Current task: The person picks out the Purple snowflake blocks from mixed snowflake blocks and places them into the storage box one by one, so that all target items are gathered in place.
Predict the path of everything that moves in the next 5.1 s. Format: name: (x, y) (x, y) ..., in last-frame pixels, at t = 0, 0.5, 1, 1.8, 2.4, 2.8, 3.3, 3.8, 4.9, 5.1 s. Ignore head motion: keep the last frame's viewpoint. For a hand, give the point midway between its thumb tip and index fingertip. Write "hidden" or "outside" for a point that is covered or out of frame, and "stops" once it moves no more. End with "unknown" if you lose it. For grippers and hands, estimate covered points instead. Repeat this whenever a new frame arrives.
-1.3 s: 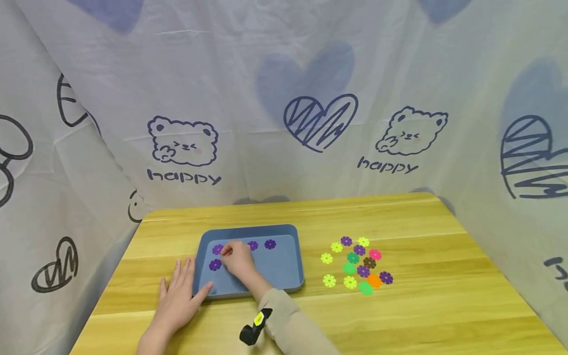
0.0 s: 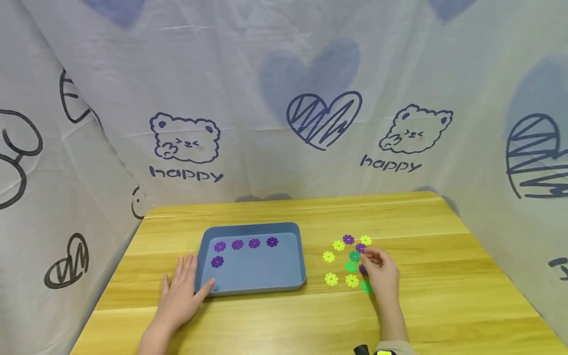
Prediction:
purple snowflake block: (363, 269) (363, 269) (364, 269) (366, 270) (367, 272) (357, 266) (321, 260) (277, 257) (235, 260) (236, 262)
right hand: (354, 248) (361, 258) (358, 262) (358, 263) (359, 262) (352, 258) (320, 254) (279, 250) (240, 252) (241, 251)

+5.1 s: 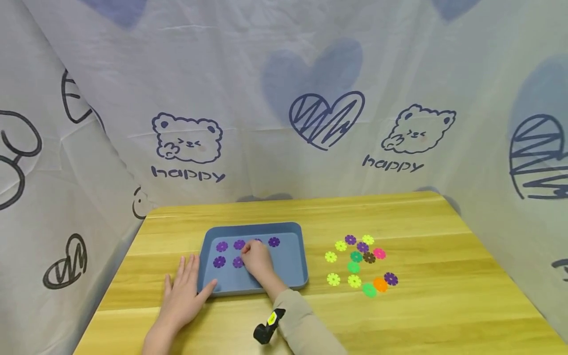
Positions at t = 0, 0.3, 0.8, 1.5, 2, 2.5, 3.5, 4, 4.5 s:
purple snowflake block: (390, 279) (390, 279) (390, 279) (390, 279) (390, 279) (392, 278) (388, 276) (358, 262) (315, 253)
right hand: (244, 251) (250, 246) (286, 242) (366, 252) (389, 260) (384, 269) (382, 267) (356, 258) (317, 249)

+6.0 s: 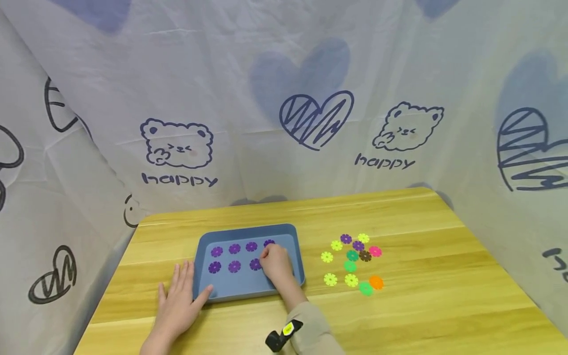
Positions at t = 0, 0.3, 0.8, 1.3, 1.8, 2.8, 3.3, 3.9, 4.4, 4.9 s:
purple snowflake block: (345, 239) (345, 239) (345, 239) (345, 239) (345, 239) (347, 238) (345, 239) (330, 224) (294, 229) (275, 247)
right hand: (262, 255) (262, 255) (264, 248) (297, 229) (338, 218) (340, 233) (341, 232) (329, 219) (295, 224) (275, 239)

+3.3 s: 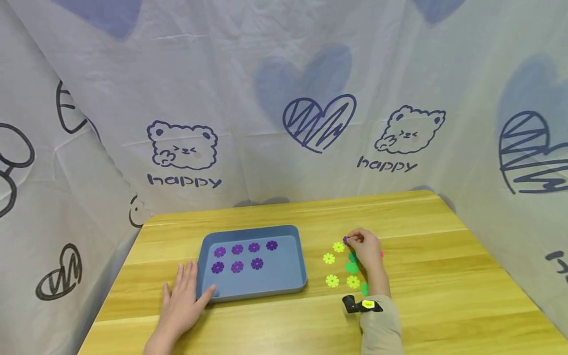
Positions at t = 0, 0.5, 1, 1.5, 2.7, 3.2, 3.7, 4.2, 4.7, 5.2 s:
purple snowflake block: (347, 241) (332, 225) (296, 230) (277, 248) (274, 261) stops
right hand: (343, 234) (331, 220) (298, 225) (278, 240) (276, 243) (311, 220) (357, 227) (358, 239) (355, 242) (355, 243)

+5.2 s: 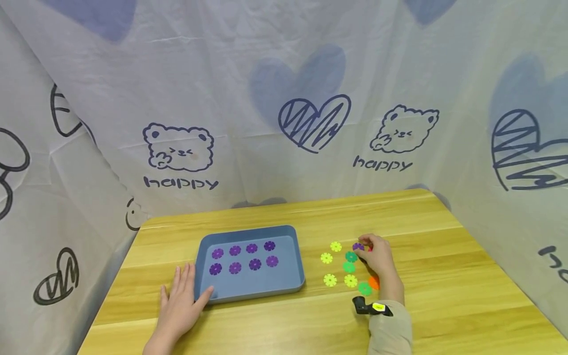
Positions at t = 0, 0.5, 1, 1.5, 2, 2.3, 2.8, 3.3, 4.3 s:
purple snowflake block: (358, 248) (359, 246) (350, 239) (322, 230) (285, 244) (264, 260) (246, 275) stops
right hand: (352, 242) (353, 240) (345, 234) (321, 226) (285, 238) (264, 252) (246, 267) (249, 267) (276, 253)

